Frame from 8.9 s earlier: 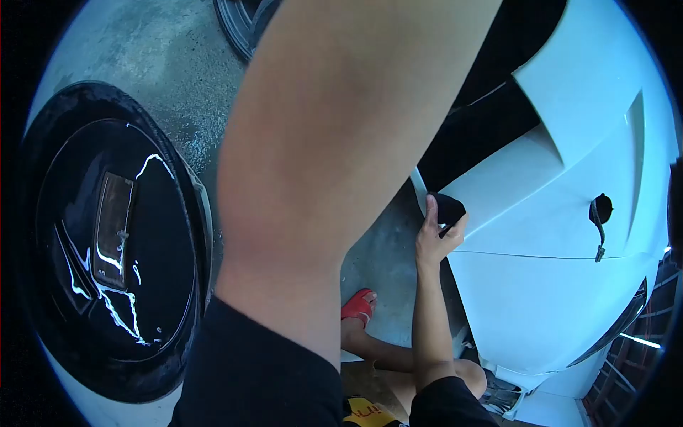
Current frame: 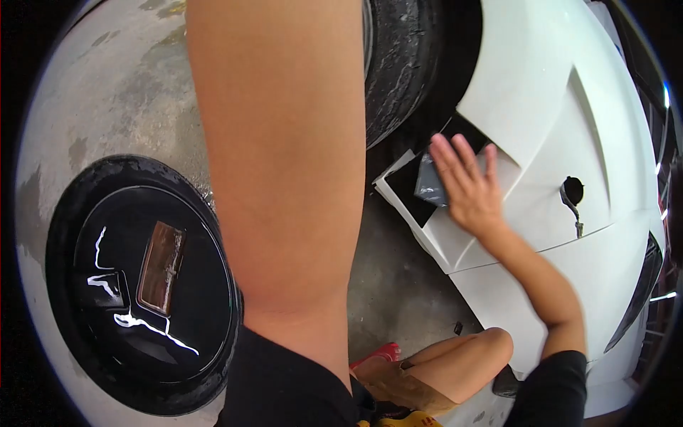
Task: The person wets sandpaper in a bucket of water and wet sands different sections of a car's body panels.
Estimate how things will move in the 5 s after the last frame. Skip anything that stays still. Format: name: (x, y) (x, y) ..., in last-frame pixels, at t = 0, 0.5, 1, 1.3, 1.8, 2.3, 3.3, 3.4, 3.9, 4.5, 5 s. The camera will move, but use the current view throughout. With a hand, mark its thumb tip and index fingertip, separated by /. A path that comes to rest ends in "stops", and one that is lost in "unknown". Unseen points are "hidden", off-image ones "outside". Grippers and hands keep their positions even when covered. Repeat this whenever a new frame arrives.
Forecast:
dark gray sandpaper sheet: hidden hidden (445, 164) (445, 165) (457, 172) (437, 201) (447, 255) (441, 252) (410, 234) (375, 215) (420, 256)

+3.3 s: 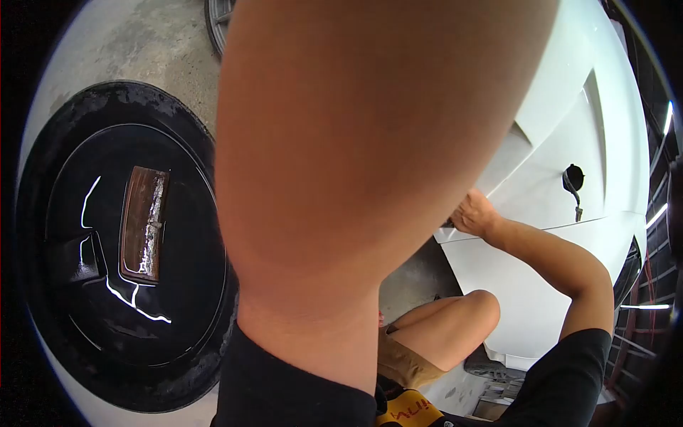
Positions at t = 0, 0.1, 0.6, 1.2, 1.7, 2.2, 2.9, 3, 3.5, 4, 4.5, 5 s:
dark gray sandpaper sheet: (449, 222) (443, 218) (414, 197) (378, 174) (416, 221) (432, 252) (425, 197) (459, 159) (502, 83) (103, 166) (520, 128) (469, 205)
right hand: (446, 210)/(423, 189) (437, 189)/(416, 164) (406, 182)/(392, 151) (391, 180)/(387, 147) (423, 230)/(417, 206) (437, 252)/(429, 232) (423, 217)/(435, 172) (453, 175)/(469, 134) (515, 103)/(462, 98) (526, 204)/(493, 177) (530, 257)/(535, 228) (530, 292)/(538, 252)

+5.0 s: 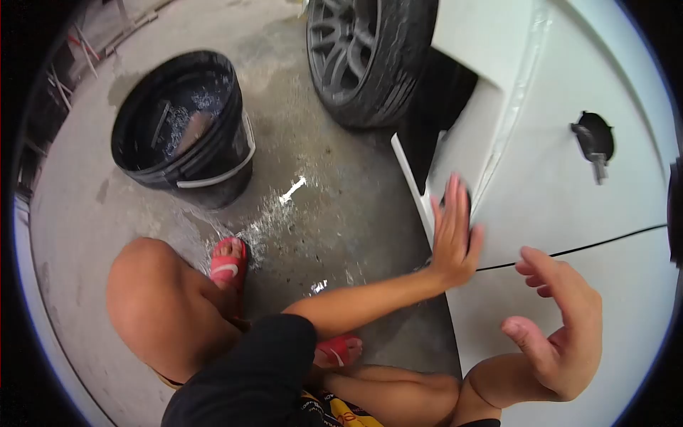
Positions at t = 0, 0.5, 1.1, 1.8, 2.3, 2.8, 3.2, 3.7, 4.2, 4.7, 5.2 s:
dark gray sandpaper sheet: (459, 203) (445, 237) (444, 220) (474, 182) (489, 190) (515, 148) (495, 179) (475, 162) (443, 222) (449, 270) (432, 301)
left hand: (478, 223)/(459, 182) (465, 245)/(436, 225) (463, 228)/(435, 207) (479, 210)/(461, 161) (498, 203)/(487, 144) (517, 180)/(506, 115) (509, 192)/(491, 128) (487, 191)/(461, 142) (460, 232)/(432, 209) (461, 273)/(440, 243) (449, 308)/(434, 274)
right hand: (498, 334)/(533, 253) (481, 287)/(507, 231) (491, 291)/(512, 239) (482, 306)/(507, 255) (486, 302)/(503, 252) (486, 289)/(502, 242) (482, 286)/(496, 237) (465, 285)/(483, 239) (459, 303)/(479, 253) (462, 337)/(481, 277) (468, 335)/(490, 276)

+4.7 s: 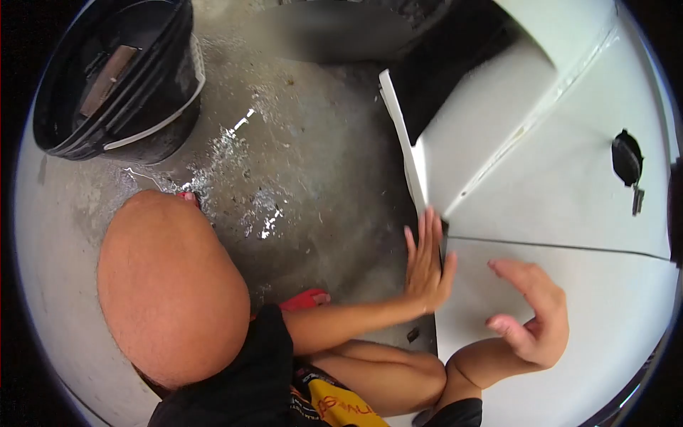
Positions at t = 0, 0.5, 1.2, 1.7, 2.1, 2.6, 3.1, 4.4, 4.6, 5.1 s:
dark gray sandpaper sheet: (442, 235) (419, 265) (417, 195) (392, 124) (405, 147) (415, 163) (518, 425) outside outside hidden
left hand: (456, 241)/(432, 203) (437, 274)/(421, 235) (434, 210)/(409, 176) (403, 123)/(384, 97) (416, 135)/(393, 108) (415, 164)/(396, 163) outside/(447, 289) outside outside unknown
right hand: (483, 330)/(503, 266) (490, 328)/(513, 265) (477, 335)/(502, 272) (471, 341)/(494, 277) (456, 336)/(473, 266) (477, 129)/(448, 117) (650, 290)/(528, 338) outside outside outside

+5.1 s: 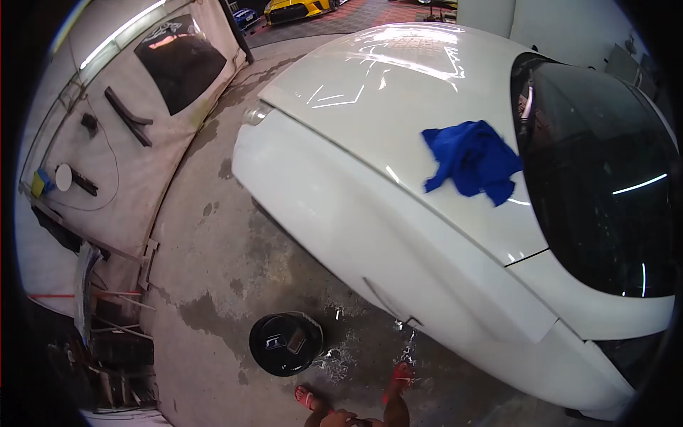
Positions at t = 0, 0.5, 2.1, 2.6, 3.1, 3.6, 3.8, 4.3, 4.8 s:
dark gray sandpaper sheet: (304, 415) (239, 412) hidden hidden hidden hidden hidden hidden hidden
left hand: (353, 421)/(353, 417) (234, 409)/(240, 411) (175, 255)/(179, 253) (204, 204)/(206, 205) (199, 203)/(200, 204) (198, 208)/(196, 208) (198, 213)/(198, 214) (196, 222)/(197, 223) (198, 223)/(197, 222)
right hand: (360, 422)/(361, 417) (246, 425)/(246, 412) unknown

